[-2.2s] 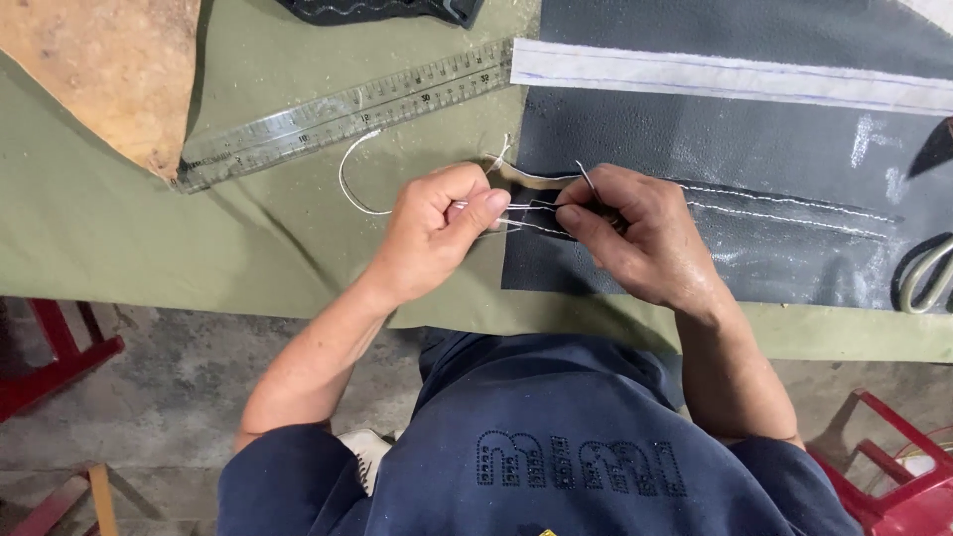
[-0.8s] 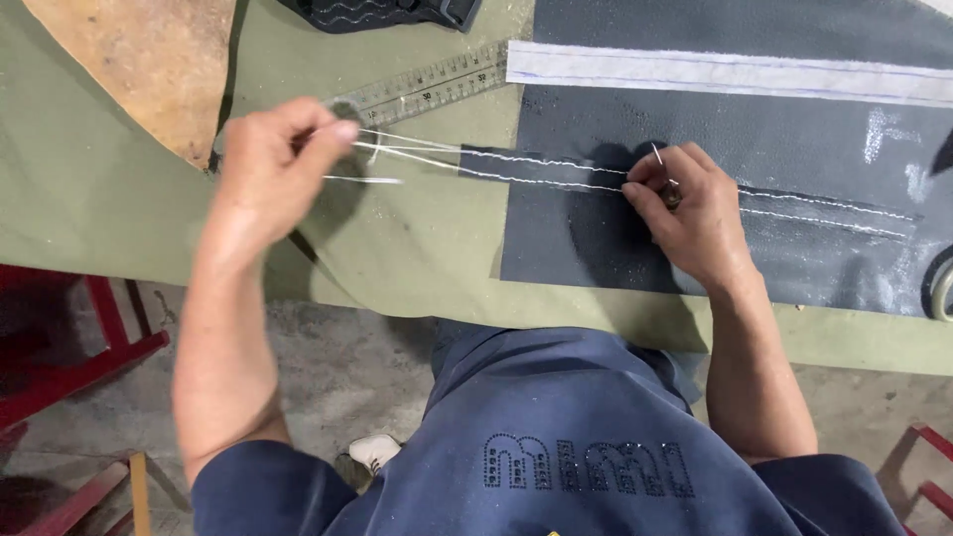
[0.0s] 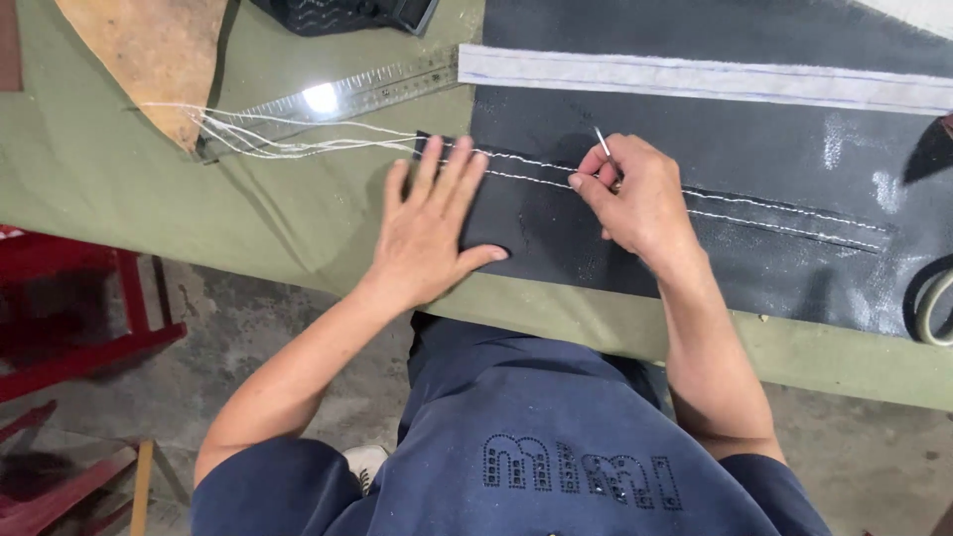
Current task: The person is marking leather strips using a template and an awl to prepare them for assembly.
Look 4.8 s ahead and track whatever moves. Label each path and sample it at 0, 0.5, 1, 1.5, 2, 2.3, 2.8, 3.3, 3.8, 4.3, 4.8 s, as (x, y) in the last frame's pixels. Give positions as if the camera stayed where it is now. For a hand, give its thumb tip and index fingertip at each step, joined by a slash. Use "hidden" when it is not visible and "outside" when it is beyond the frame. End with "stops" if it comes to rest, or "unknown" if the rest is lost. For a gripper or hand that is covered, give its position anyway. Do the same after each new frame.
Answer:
stitched leather strip with loose white threads: (649, 194) (664, 193) (642, 189) (638, 190) (631, 194) (640, 213) (649, 227) (651, 231) (649, 218) stops
wooden-handled awl: (616, 176) (622, 174) (623, 171) (610, 171) (594, 39) (589, 128) (589, 128) (566, 179) (586, 139) stops
left hand: (510, 256)/(484, 157) (472, 169)/(480, 142) (468, 168)/(453, 150) (458, 155)/(457, 164) (448, 155)/(460, 152) (459, 162)/(470, 156) (419, 198)/(443, 219) (546, 223)/(548, 198) (550, 207)/(551, 207) (554, 231)/(568, 215) (592, 293)/(605, 224)
right hand: (583, 180)/(584, 173) (592, 183)/(590, 176) (581, 174)/(591, 179) (579, 179)/(583, 165) (575, 31)/outside (543, 200)/(539, 163) (834, 253)/(781, 203) (599, 200)/(598, 170) (622, 223)/(612, 207) (621, 234)/(597, 218) (635, 269)/(656, 223)

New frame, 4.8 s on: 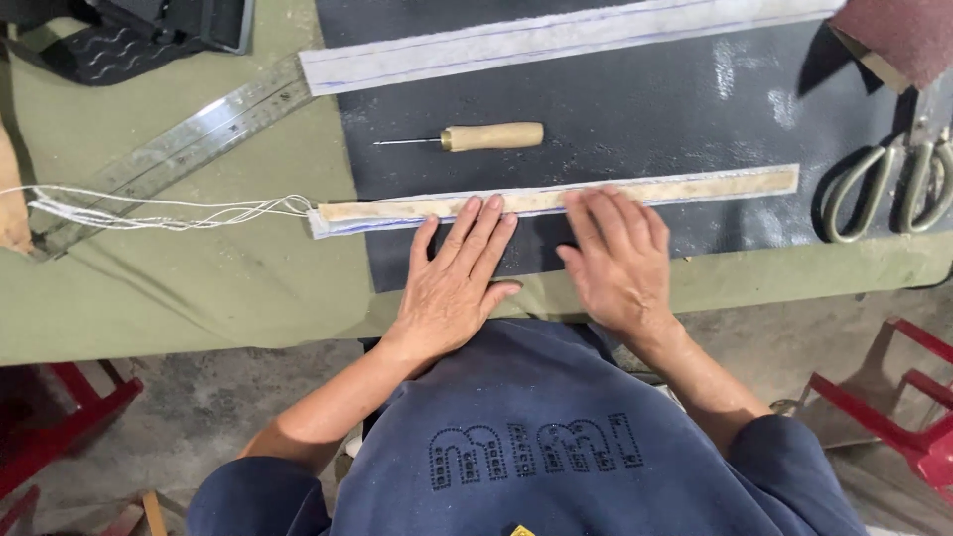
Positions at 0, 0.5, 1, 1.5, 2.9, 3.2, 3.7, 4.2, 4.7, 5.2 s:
stitched leather strip with loose white threads: (554, 199) (556, 201) (562, 199) (549, 211) (524, 223) (524, 218) (540, 210) (538, 212) (535, 217) (525, 219)
left hand: (519, 286)/(513, 216) (543, 289)/(545, 213) (544, 291)/(543, 211) (520, 291)/(511, 223) (309, 259)/(308, 232) (302, 252)/(303, 237) (202, 336)/(217, 324) (256, 262)/(246, 226) (265, 215)/(284, 205) (145, 180)/(141, 165)
right hand: (555, 250)/(566, 198) (545, 247)/(564, 194) (730, 207)/(768, 172) (501, 214)/(482, 196) (495, 216)/(484, 195) (497, 214)/(482, 194) (494, 215)/(480, 195) (494, 215)/(477, 196) (495, 215)/(480, 197) (536, 215)/(527, 194)

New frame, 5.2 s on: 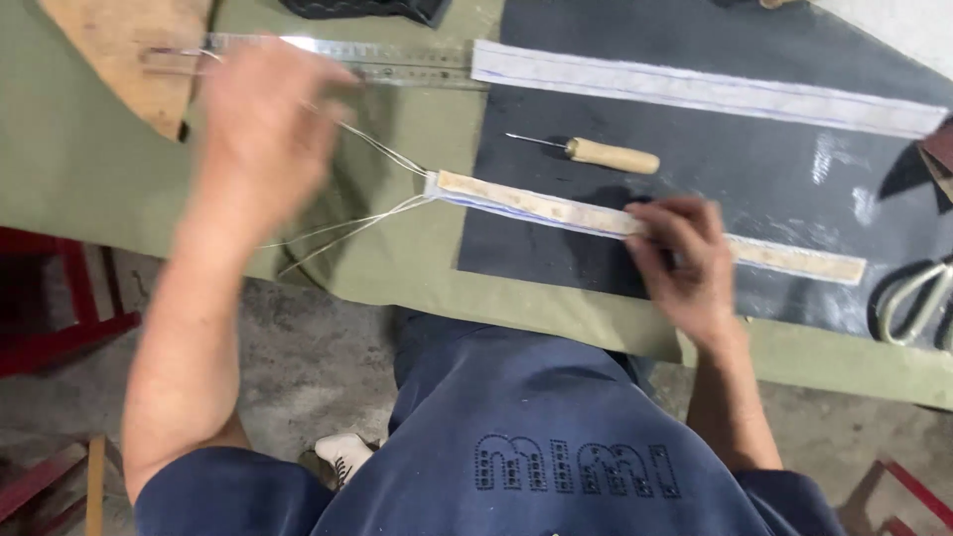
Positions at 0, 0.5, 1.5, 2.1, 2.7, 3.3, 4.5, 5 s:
stitched leather strip with loose white threads: (645, 226) (669, 236) (720, 238) (717, 230) (709, 232) (711, 235) (697, 226) (691, 225)
left hand: (330, 99)/(343, 83) (516, 189)/(538, 195) (595, 211)/(616, 193) (598, 227)/(610, 213) (538, 178)/(535, 154) (528, 191)/(521, 172) (480, 180)/(486, 154) (475, 161)/(506, 147)
right hand: (634, 235)/(633, 213) (747, 269)/(781, 254) (629, 207)/(625, 192) (632, 205)/(611, 203) (638, 211)/(609, 203) (637, 207)/(607, 203) (575, 214)/(528, 192) (574, 211)/(525, 196)

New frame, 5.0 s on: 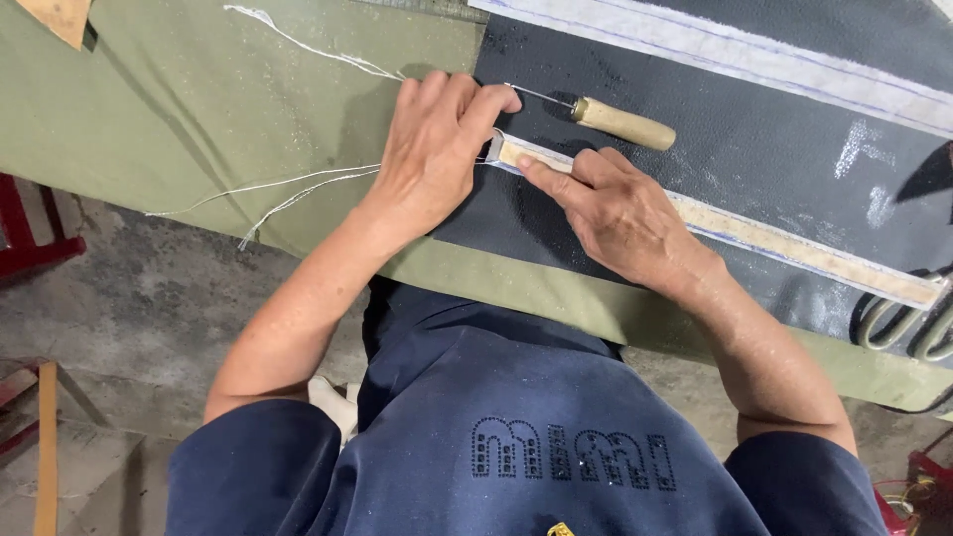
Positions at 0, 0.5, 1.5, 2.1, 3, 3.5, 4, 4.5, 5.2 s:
stitched leather strip with loose white threads: (709, 220) (703, 222) (725, 219) (747, 221) (709, 228) (691, 227) (700, 232) (708, 235) (711, 239)
wooden-handled awl: (605, 118) (605, 118) (605, 118) (605, 118) (608, 182) (605, 192) (577, 184) (538, 171) (627, 198)
left hand: (469, 115)/(508, 102) (479, 113)/(498, 120) (547, 238)/(567, 182) (555, 248)/(572, 191) (538, 253)/(553, 179) (526, 249)/(534, 187) (527, 252)/(532, 185) (525, 252)/(526, 187) (527, 251)/(543, 191)
right hand: (577, 185)/(525, 163) (572, 184)/(512, 162) (617, 189)/(581, 173) (603, 174)/(591, 175) (576, 187)/(591, 165) (569, 189)/(579, 173) (539, 186)/(552, 169) (511, 175)/(519, 161) (591, 197)/(603, 183)

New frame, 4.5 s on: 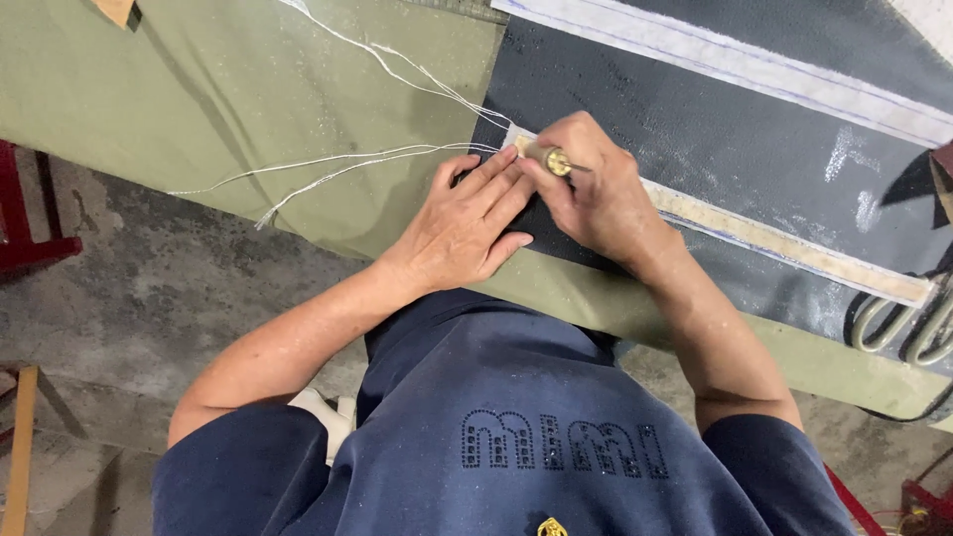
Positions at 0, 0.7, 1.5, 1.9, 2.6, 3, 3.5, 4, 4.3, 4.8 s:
stitched leather strip with loose white threads: (712, 219) (715, 224) (747, 226) (766, 229) (762, 229) (758, 225) (720, 197) (722, 192) (721, 188) (713, 186)
wooden-handled awl: (551, 159) (633, 190) (660, 212) (694, 225) (732, 217) (805, 234) (801, 227) (735, 207) (747, 205) (804, 225)
left hand: (536, 238)/(539, 175) (538, 238)/(555, 179) (575, 254)/(576, 165) (576, 251)/(585, 167) (644, 263)/(663, 202) (685, 202)/(678, 190) (655, 164)/(648, 171) (661, 176)/(664, 159) (657, 174)/(663, 156) (649, 166)/(655, 156)
right hand: (527, 160)/(535, 147) (600, 187)/(612, 173) (630, 210)/(646, 197) (678, 218)/(695, 214) (714, 211)/(733, 205) (795, 220)/(812, 224) (778, 207)/(775, 200) (714, 186)/(718, 189) (715, 177)/(727, 179) (773, 194)/(778, 213)

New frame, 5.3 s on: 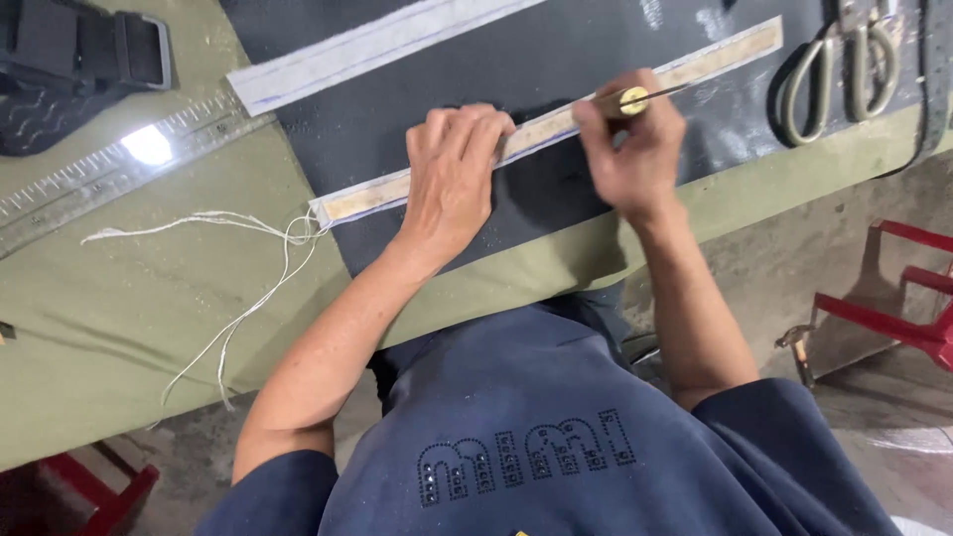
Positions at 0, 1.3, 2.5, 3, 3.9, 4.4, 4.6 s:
stitched leather strip with loose white threads: (551, 128) (567, 125) (511, 150) (469, 170) (446, 183) (406, 204) (385, 210)
wooden-handled awl: (625, 103) (663, 95) (445, 174) (394, 201) (335, 224) (350, 220) (350, 220)
left hand: (474, 146)/(507, 144) (505, 164)/(522, 108) (426, 274)/(369, 218) (400, 277)/(341, 230) (377, 271)/(319, 252) (324, 276)/(301, 254) (315, 279)/(294, 259)
right hand: (584, 100)/(600, 106) (623, 92)/(635, 110) (406, 191)/(408, 169) (366, 218)/(367, 198) (308, 243)/(310, 228) (322, 241)/(324, 220) (321, 239)/(321, 217)

